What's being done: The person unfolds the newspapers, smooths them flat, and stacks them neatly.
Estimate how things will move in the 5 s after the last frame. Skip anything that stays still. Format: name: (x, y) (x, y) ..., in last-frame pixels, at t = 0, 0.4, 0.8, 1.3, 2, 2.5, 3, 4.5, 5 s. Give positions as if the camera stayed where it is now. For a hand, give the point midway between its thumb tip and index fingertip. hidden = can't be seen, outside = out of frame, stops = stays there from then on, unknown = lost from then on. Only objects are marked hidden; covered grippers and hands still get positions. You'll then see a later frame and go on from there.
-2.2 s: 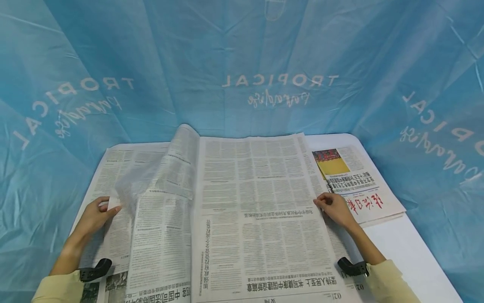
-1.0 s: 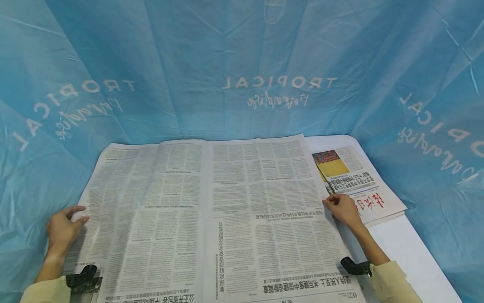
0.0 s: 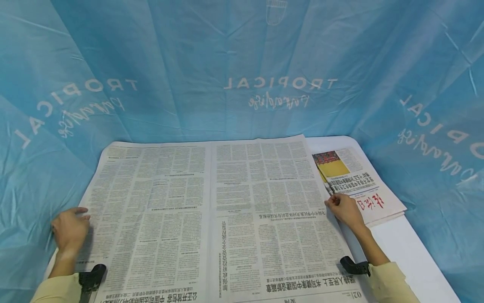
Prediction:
newspaper with red masthead and cartoon page: (359, 185) (359, 185) (359, 185) (359, 185) (359, 185) (359, 185) (357, 186) (353, 189) (344, 189)
left hand: (84, 215) (83, 215) (83, 215) (84, 212) (144, 198) (184, 196) (210, 197) (222, 200) (221, 199)
right hand: (330, 204) (330, 204) (330, 204) (330, 205) (330, 204) (340, 201) (353, 209) (345, 215) (334, 215)

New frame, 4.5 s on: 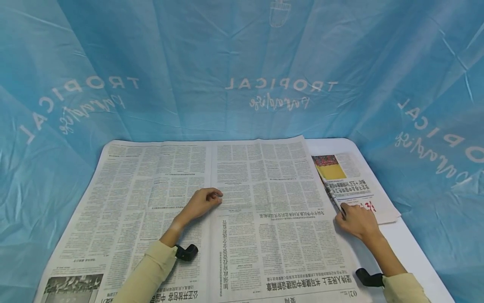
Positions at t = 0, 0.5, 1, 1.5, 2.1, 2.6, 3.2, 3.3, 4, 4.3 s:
newspaper with red masthead and cartoon page: (352, 190) (343, 190) (323, 193) (303, 196) (287, 200) (274, 204) (263, 205) (263, 205) (259, 205) (259, 205)
left hand: (222, 199) (222, 198) (222, 198) (222, 198) (222, 198) (222, 196) (227, 190) (228, 190) (232, 197) (231, 198)
right hand: (343, 215) (332, 215) (313, 218) (291, 225) (271, 230) (257, 237) (246, 240) (245, 240) (239, 238) (236, 238)

